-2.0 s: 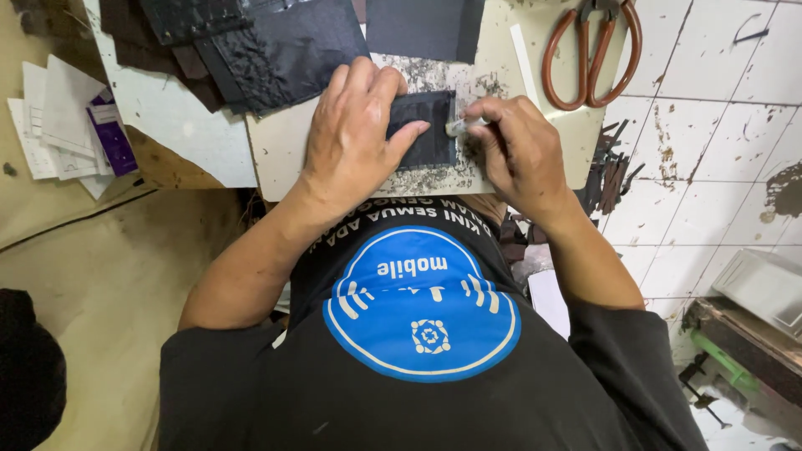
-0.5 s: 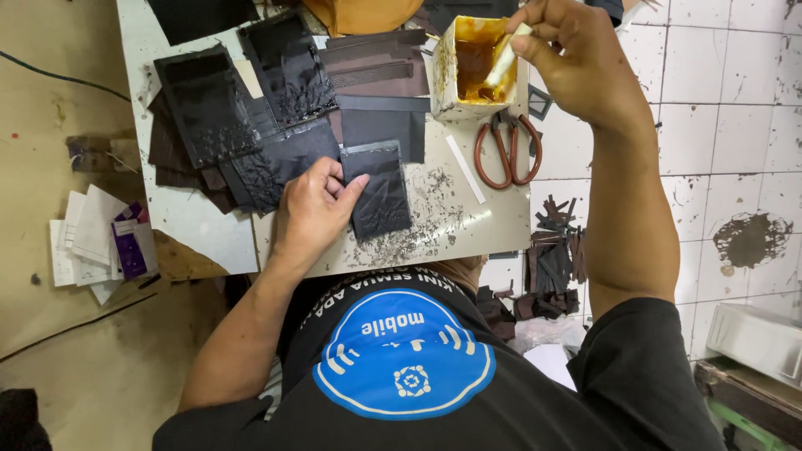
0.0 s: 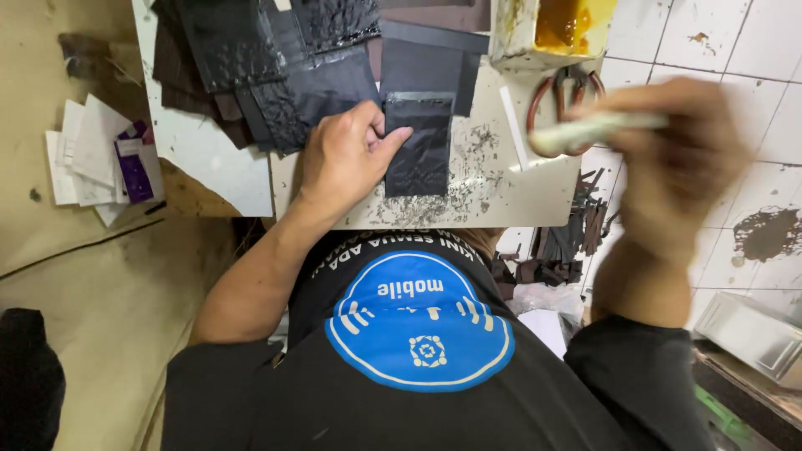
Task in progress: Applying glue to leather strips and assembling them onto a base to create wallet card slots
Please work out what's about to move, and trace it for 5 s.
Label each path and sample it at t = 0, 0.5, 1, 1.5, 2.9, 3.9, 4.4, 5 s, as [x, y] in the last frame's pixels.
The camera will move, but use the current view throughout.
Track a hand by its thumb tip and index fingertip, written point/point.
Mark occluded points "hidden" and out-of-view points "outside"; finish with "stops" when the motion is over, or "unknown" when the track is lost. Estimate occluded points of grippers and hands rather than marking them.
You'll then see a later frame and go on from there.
white glue applicator stick: [595, 128] [465, 93] [459, 140] [446, 193] [580, 128] [458, 153] [453, 171] [458, 179]
black leather card-slot panel: [417, 144] [416, 145] [416, 143] [416, 144] [407, 146] [410, 145] [406, 143] [393, 132]
left hand: [409, 133]/[379, 139] [408, 132]/[379, 144] [405, 131]/[377, 144] [406, 133]/[376, 143] [408, 171]/[384, 164] [405, 167]/[389, 164] [411, 171]/[384, 157] [410, 153]/[402, 137]
right hand: [612, 121]/[631, 103] [472, 84]/[472, 76] [467, 135]/[462, 129] [453, 201]/[447, 194] [592, 115]/[589, 103] [462, 149]/[464, 139] [456, 173]/[457, 163] [467, 190]/[470, 180]

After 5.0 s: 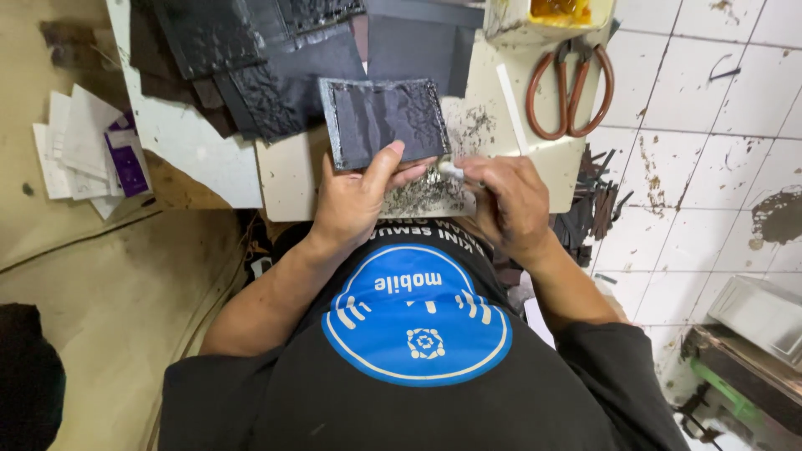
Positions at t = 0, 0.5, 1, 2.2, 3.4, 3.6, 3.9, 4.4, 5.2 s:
white glue applicator stick: [454, 170] [548, 171] [585, 131] outside [441, 115] [440, 114] [437, 147] [437, 191] outside
black leather card-slot panel: [385, 123] outside [437, 1] stops
black leather card-slot panel: [301, 85] [301, 85] [301, 85] [332, 80] [394, 156] [393, 154] [394, 154] [395, 156] [385, 140]
left hand: [403, 144]/[395, 127] outside outside/[534, 429] [358, 113]/[320, 66] [403, 139]/[390, 119] [402, 139]/[391, 120] [402, 138]/[389, 122] [401, 139]/[391, 122] [362, 126]/[343, 129]
right hand: [462, 182]/[466, 172] [572, 179]/[576, 168] [609, 129]/[627, 125] outside [453, 109]/[446, 101] [448, 106]/[444, 100] [449, 142]/[443, 136] [441, 204]/[437, 186] outside

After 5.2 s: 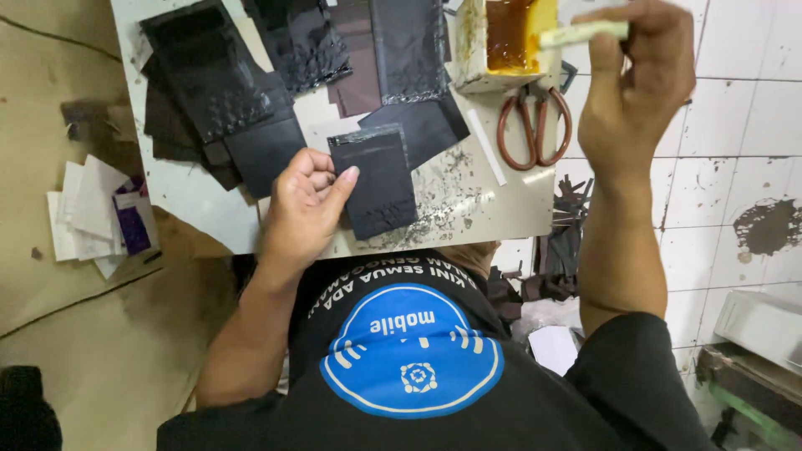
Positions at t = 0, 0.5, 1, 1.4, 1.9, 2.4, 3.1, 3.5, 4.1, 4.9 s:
white glue applicator stick: [584, 34] [523, 11] [522, 14] [550, 37] [430, 125] [428, 150] [420, 215] [577, 104] [514, 28] [424, 130]
black leather card-slot panel: [373, 182] [387, 176] [389, 173] [391, 173] [390, 173] [389, 173] [388, 174] [384, 171] [373, 170] [380, 174]
left hand: [352, 172]/[335, 176] [374, 164]/[350, 170] [378, 161]/[352, 170] [383, 164]/[351, 171] [383, 162]/[351, 173] [381, 162]/[352, 173] [381, 163]/[350, 174] [370, 177]/[351, 186] [381, 202]/[380, 186] [380, 204]/[364, 205]
right hand: [608, 20]/[599, 21] [535, 12]/[526, 4] [530, 10]/[526, 5] [555, 9]/[555, 4] [441, 117]/[437, 109] [436, 143]/[433, 138] [430, 237]/[426, 216] [600, 91]/[611, 88] [519, 10]/[514, 16] [431, 123]/[427, 116]

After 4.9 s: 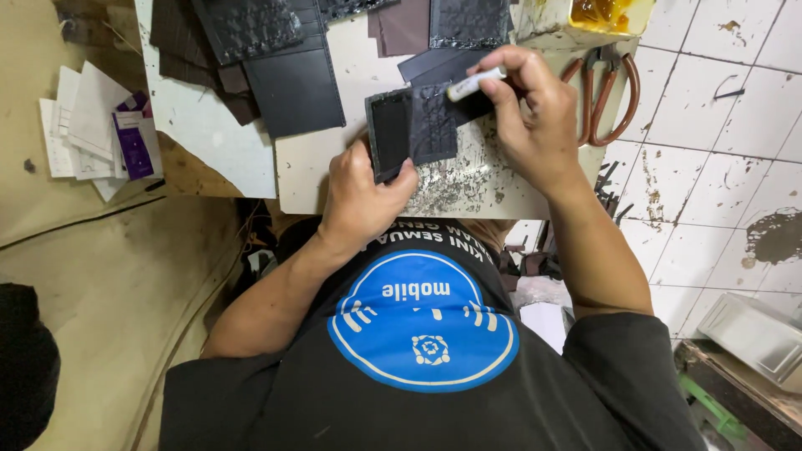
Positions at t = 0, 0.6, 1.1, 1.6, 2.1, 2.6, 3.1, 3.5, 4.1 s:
white glue applicator stick: [476, 84] [467, 129] [475, 143] [467, 154] [579, 174] [622, 83] [571, 81] [567, 87] [567, 87]
black leather card-slot panel: [411, 129] [411, 129] [418, 115] [403, 112] [386, 114] [404, 155] [403, 141] [361, 133] [322, 160]
black leather piece with lining: [445, 70] [445, 70] [445, 70] [445, 70] [445, 70] [445, 70] [445, 70] [445, 70] [457, 81]
left hand: [407, 163]/[389, 161] [405, 164]/[386, 162] [425, 150]/[413, 143] [411, 145]/[430, 161] [397, 147]/[404, 141] [391, 185]/[373, 160] [379, 158]/[367, 148] [331, 142]/[324, 134] [294, 165]/[286, 152]
right hand: [484, 77]/[481, 67] [475, 124]/[472, 115] [480, 140]/[479, 127] [478, 167]/[479, 158] [602, 218]/[612, 202] [623, 108]/[633, 119] [587, 90]/[596, 104] [524, 126]/[534, 102] [446, 127]/[454, 82]

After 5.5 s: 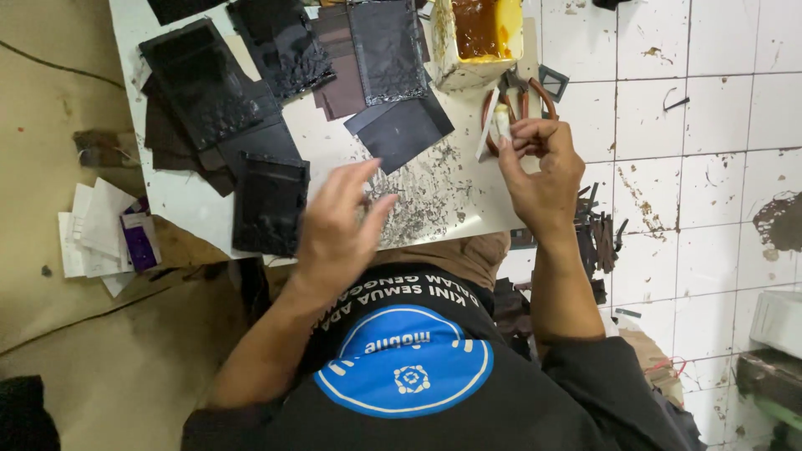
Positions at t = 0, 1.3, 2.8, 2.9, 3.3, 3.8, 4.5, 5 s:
white glue applicator stick: [504, 125] [500, 101] [503, 111] stops
black leather card-slot panel: [202, 84] [202, 84] [202, 84] [202, 84] [202, 84] [202, 84] [213, 88] [261, 135]
black leather base piece with top strip: [186, 8] [186, 8] [186, 8] [186, 8] [238, 39] [291, 72] [404, 205] [404, 205]
thin white strip: [487, 123] [446, 154] [467, 137] [469, 138] [476, 144] stops
left hand: [394, 198]/[381, 160] [459, 158]/[458, 180] unknown
right hand: [506, 137]/[523, 136] [506, 116]/[518, 107] [475, 162]/[477, 161] [484, 158]/[489, 163] [477, 159]/[487, 170] [520, 154]/[509, 164] [493, 164]/[497, 157] [457, 233]/[488, 226]

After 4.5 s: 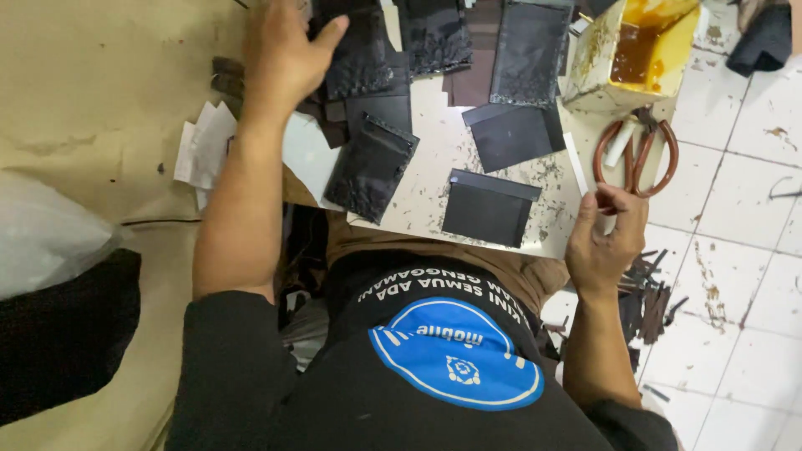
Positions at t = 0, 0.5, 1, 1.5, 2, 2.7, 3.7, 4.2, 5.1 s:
black leather card-slot panel: [355, 48] [399, 108] [537, 213] [642, 241] [562, 271] [485, 212] [488, 224] [478, 209] [477, 202]
black leather base piece with top strip: [489, 209] [489, 209] [495, 208] [500, 207] [479, 192] [479, 192] [479, 192] [479, 192] [477, 180]
left hand: [341, 21]/outside [373, 115]/[339, 108] [506, 219]/[501, 186] [506, 177]/[501, 170] [491, 265]/[492, 205] [438, 202]/[431, 213] [435, 214]/[434, 224] [436, 202]/[425, 215] [437, 200]/[425, 213]
right hand: [593, 194]/[600, 189] [537, 250]/[574, 252] [582, 273]/[582, 272] [716, 272]/[722, 285] [636, 305]/[640, 302] [535, 209]/[548, 200] [541, 226]/[565, 222] [526, 204]/[536, 200] [521, 197]/[522, 194]

